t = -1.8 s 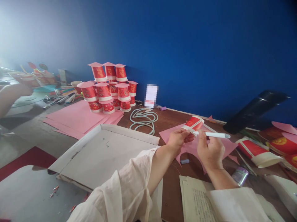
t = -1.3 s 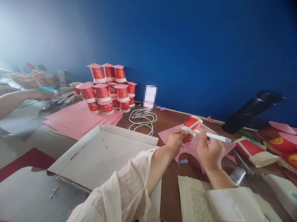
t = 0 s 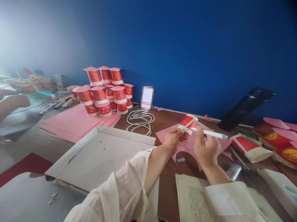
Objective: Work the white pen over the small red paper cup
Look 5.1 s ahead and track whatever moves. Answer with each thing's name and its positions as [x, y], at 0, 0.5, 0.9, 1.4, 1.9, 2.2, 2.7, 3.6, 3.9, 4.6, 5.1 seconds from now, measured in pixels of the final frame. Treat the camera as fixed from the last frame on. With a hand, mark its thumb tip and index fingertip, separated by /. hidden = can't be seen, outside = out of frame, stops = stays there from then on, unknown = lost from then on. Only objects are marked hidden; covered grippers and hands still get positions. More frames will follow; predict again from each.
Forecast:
small red paper cup: [188, 123] [189, 124] [194, 127] [196, 127] [192, 126] [191, 127] [191, 127] [184, 121] [181, 118] [183, 120] [183, 120]
white pen: [210, 133] [227, 118] [265, 160] outside outside outside outside [214, 126] [202, 131] stops
left hand: [186, 128]/[186, 130] [187, 131]/[187, 131] [186, 133]/[187, 132] [186, 134]/[187, 131] [183, 134]/[184, 131] [179, 132]/[186, 132] [180, 133]/[186, 133] [181, 127]/[181, 127] stops
right hand: [198, 129]/[196, 127] [214, 116]/[205, 118] [248, 158]/[235, 156] [291, 193]/[269, 184] outside outside outside/[296, 190] [203, 122]/[198, 122] [192, 128]/[191, 124] [191, 128]/[190, 125] [190, 127]/[189, 124]

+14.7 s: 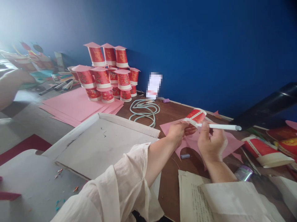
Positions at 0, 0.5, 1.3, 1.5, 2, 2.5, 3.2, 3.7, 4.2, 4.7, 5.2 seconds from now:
small red paper cup: [196, 117] [195, 117] [195, 117] [195, 117] [195, 117] [195, 117] [195, 117] [197, 111] [198, 111] [200, 114] [195, 111]
white pen: [220, 126] [219, 127] [219, 126] [219, 126] [217, 126] [218, 127] [217, 127] [212, 133] [214, 133] [218, 135] [222, 132]
left hand: [190, 122]/[193, 123] [189, 122]/[192, 122] [189, 122]/[192, 122] [188, 122]/[192, 122] [189, 122]/[192, 122] [189, 122]/[192, 122] [188, 122]/[191, 122] [186, 118]/[188, 118] [186, 118]/[187, 118] [189, 119]/[191, 119] [190, 119]/[190, 119]
right hand: [205, 123]/[203, 123] [205, 123]/[203, 122] [204, 123]/[203, 122] [203, 123]/[203, 122] [204, 123]/[203, 121] [203, 123]/[202, 122] [203, 124]/[201, 123] [206, 125]/[207, 123] [207, 123]/[204, 125] [207, 125]/[207, 126] [215, 124]/[211, 121]

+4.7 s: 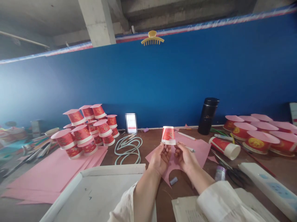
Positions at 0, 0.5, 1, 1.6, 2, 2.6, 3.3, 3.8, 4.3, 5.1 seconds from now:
small red paper cup: [168, 136] [164, 136] [163, 136] [162, 137] [163, 137] stops
white pen: [187, 148] [188, 145] [179, 148] [179, 147] [180, 146] [179, 146] [179, 146] [179, 145] [181, 145] [179, 146]
right hand: [176, 143]/[178, 143] [180, 141]/[179, 138] [171, 147]/[170, 141] [169, 147]/[169, 143] [170, 146]/[170, 143] [169, 146]/[170, 142] [169, 146]/[169, 141] [169, 146]/[170, 142] [172, 145]/[171, 140] [170, 146]/[169, 142]

